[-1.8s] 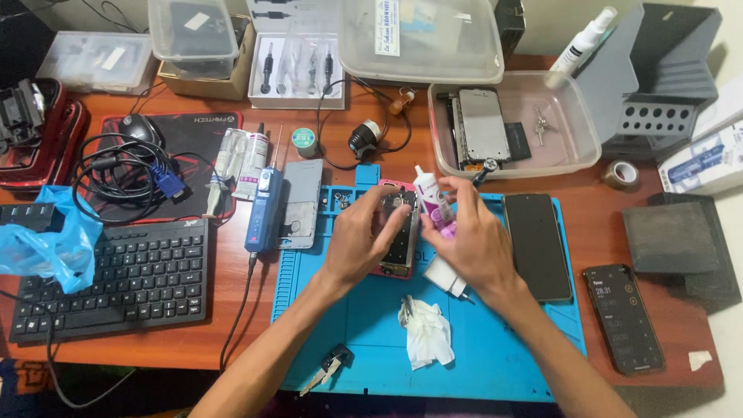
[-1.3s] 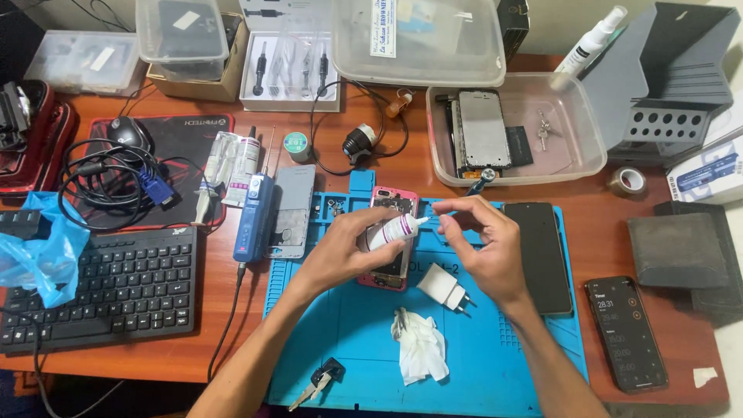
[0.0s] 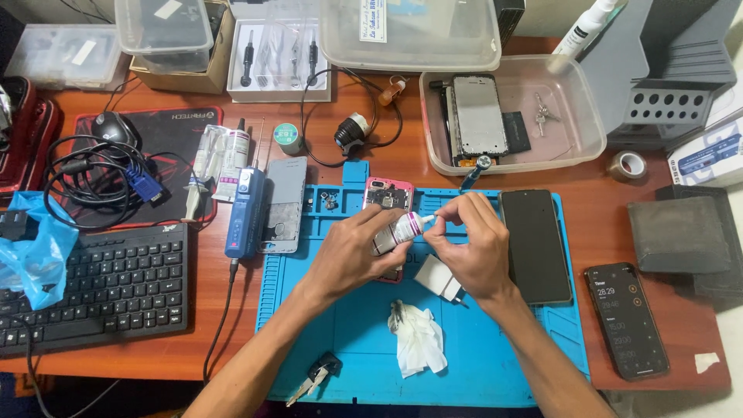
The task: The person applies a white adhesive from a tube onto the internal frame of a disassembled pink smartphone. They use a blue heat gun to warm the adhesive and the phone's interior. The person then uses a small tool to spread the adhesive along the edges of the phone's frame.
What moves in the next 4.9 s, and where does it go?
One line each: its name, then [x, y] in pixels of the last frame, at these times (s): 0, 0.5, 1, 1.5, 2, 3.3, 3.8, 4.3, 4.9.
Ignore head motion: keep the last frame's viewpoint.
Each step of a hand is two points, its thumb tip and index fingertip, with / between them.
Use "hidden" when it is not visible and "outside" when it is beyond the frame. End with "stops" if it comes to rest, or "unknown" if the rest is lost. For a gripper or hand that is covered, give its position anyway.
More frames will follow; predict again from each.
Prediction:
white and purple adhesive tube: [396, 232] [399, 235] [394, 233] [381, 221] [281, 184] [334, 165] [331, 164] [310, 198] [301, 203]
blue corded tool with metal tip: [244, 214] [244, 214] [244, 214] [244, 214] hidden [437, 246] [445, 268] [446, 277] [445, 278]
left hand: [411, 241]/[407, 215] [413, 243]/[409, 218] [414, 243]/[412, 225] [393, 234]/[390, 222] [284, 205]/[262, 169] [373, 165]/[374, 164] [365, 189]/[365, 176] [337, 227]/[333, 220] [326, 235]/[328, 230]
right hand: [444, 217]/[439, 219] [452, 214]/[448, 216] [441, 200]/[440, 233] [448, 201]/[439, 197] [427, 208]/[421, 199] [437, 221]/[410, 222] [415, 258]/[396, 235] [408, 285]/[391, 268] [415, 295]/[398, 280]

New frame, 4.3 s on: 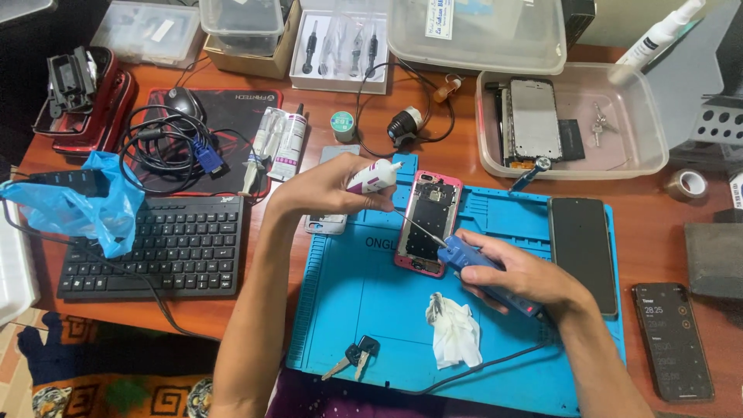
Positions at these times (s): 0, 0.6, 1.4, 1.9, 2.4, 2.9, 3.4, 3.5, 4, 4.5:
white and purple adhesive tube: [371, 179] [366, 182] [303, 151] [375, 174] [368, 182] [381, 178] [447, 204] [449, 206] [443, 202] [411, 160]
blue corded tool with metal tip: [488, 274] [491, 277] [522, 267] [497, 277] [493, 280] [509, 260] [527, 229] [528, 227] [529, 226] [494, 248]
left hand: [394, 209]/[391, 203] [386, 215]/[388, 210] [336, 188]/[332, 186] [401, 212]/[410, 191] [387, 219]/[392, 210] [385, 197]/[391, 179] [442, 216]/[461, 192] [443, 218]/[464, 192] [440, 214]/[457, 190] [427, 170]/[411, 156]
right hand: [459, 273]/[437, 257] [467, 282]/[445, 268] [501, 261]/[472, 238] [468, 281]/[442, 251] [471, 289]/[444, 268] [489, 242]/[468, 243] [499, 215]/[507, 191] [496, 216]/[509, 188] [494, 214]/[518, 187] [479, 223]/[474, 222]

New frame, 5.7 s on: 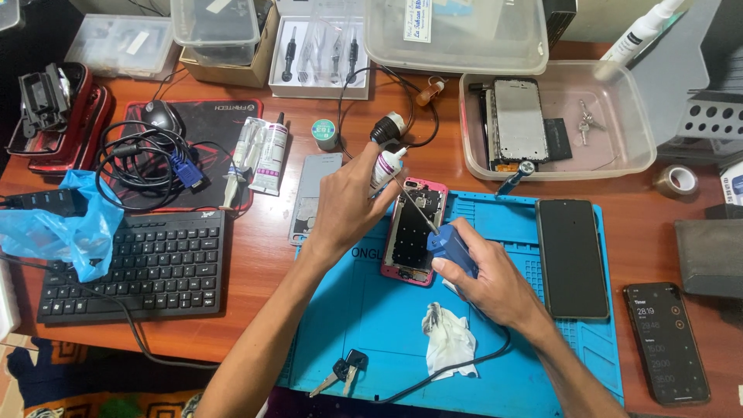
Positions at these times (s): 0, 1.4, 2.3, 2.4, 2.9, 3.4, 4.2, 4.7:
white and purple adhesive tube: [387, 168] [389, 172] [382, 176] [383, 177] [385, 175] [385, 174] [386, 174] [357, 159]
blue corded tool with metal tip: [457, 260] [460, 268] [468, 274] [468, 275] [467, 276] [467, 275] [467, 275] [482, 259]
left hand: [409, 174]/[385, 162] [406, 178]/[388, 167] [389, 189]/[406, 166] [390, 190]/[408, 162] [394, 188]/[403, 168] [394, 186]/[401, 167] [395, 186]/[400, 168] [373, 166]/[375, 158]
right hand: [435, 261]/[439, 251] [438, 260]/[439, 253] [447, 257]/[438, 254] [446, 259]/[438, 256] [444, 258]/[437, 256] [446, 258]/[437, 256] [446, 258]/[436, 255] [488, 217]/[459, 222]

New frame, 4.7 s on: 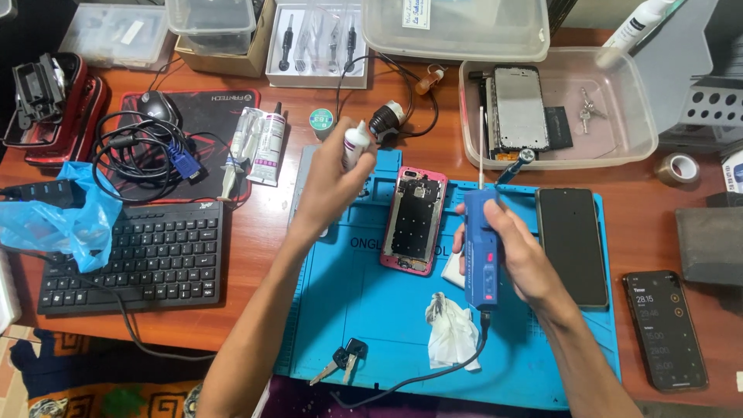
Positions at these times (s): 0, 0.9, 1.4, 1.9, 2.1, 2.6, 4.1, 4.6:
white and purple adhesive tube: [355, 147] [251, 216] [239, 201] [237, 200] [330, 195] [445, 210] [527, 186] [500, 192]
blue corded tool with metal tip: [482, 248] [277, 211] [264, 205] stops
bunch of black-headed keys: [345, 359] [345, 359] [335, 362] hidden hidden hidden [494, 212] [494, 212]
left hand: [372, 154]/[373, 147] [275, 235]/[255, 218] [268, 213]/[247, 220] [258, 199]/[243, 209] [365, 207]/[349, 202] [454, 192]/[461, 163] [434, 235]/[423, 209] [366, 204]/[359, 193]
right hand: [487, 205]/[459, 211] [255, 193]/[280, 193] [342, 356]/[341, 336] [448, 278]/[445, 279] [494, 216]/[506, 213] [434, 233]/[449, 189] [532, 198]/[522, 173] [508, 203]/[497, 181]

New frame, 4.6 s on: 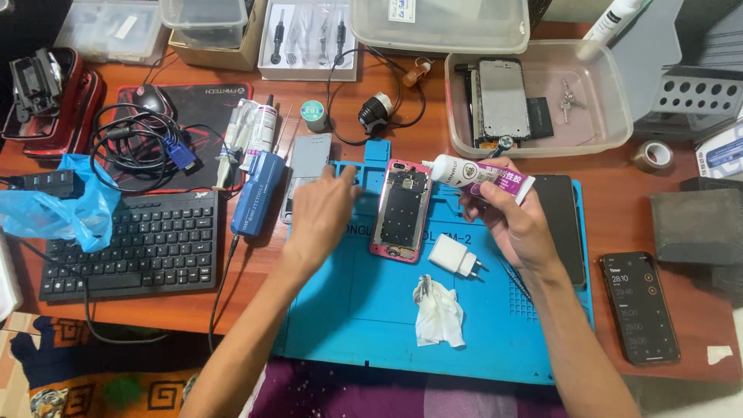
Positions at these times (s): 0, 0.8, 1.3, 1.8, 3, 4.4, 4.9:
white and purple adhesive tube: [481, 178] [462, 186] [466, 175] [412, 194] [423, 210] stops
small thin metal pick: hidden hidden hidden [453, 191] [471, 197] [464, 202] [460, 206]
left hand: [356, 192]/[350, 182] [308, 171]/[319, 158] [445, 200]/[443, 195] [433, 179]/[446, 179] [433, 223]/[423, 200] stops
right hand: [487, 187]/[478, 167] [461, 199]/[475, 162] [450, 194]/[440, 198] [436, 218]/[427, 224] [471, 199]/[469, 188] [472, 202]/[469, 195] [462, 207]/[458, 201]

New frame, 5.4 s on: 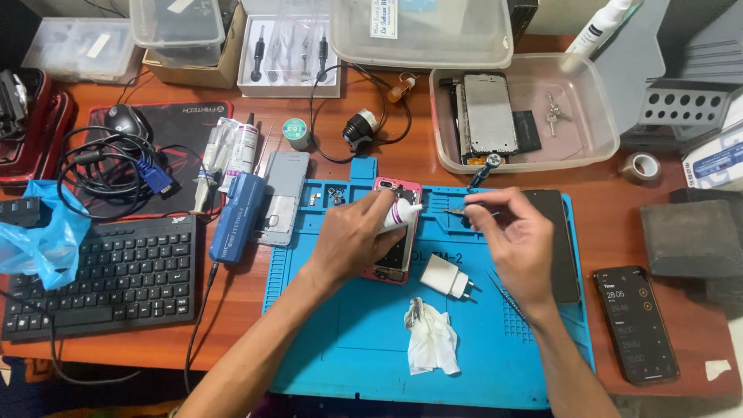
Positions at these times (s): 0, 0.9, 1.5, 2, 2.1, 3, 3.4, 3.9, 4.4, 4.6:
white and purple adhesive tube: [397, 216] [406, 222] [419, 208] [418, 211] [423, 215] [411, 239] [408, 242] [411, 242] [404, 224] [402, 219]
left hand: [406, 225]/[394, 206] [387, 196]/[404, 196] [405, 215]/[409, 188] [406, 216]/[407, 195] [412, 223]/[413, 202] [406, 227]/[420, 210] [405, 224]/[415, 221] [408, 221]/[415, 225] [405, 228]/[404, 208] [409, 223]/[404, 199]
right hand: [471, 204]/[466, 200] [428, 254]/[419, 230] [428, 234]/[429, 194] [430, 223]/[435, 210] [423, 234]/[429, 211] [426, 274]/[411, 250] [419, 279]/[402, 253] [419, 268]/[405, 251] [436, 256]/[427, 206] [430, 266]/[420, 213]

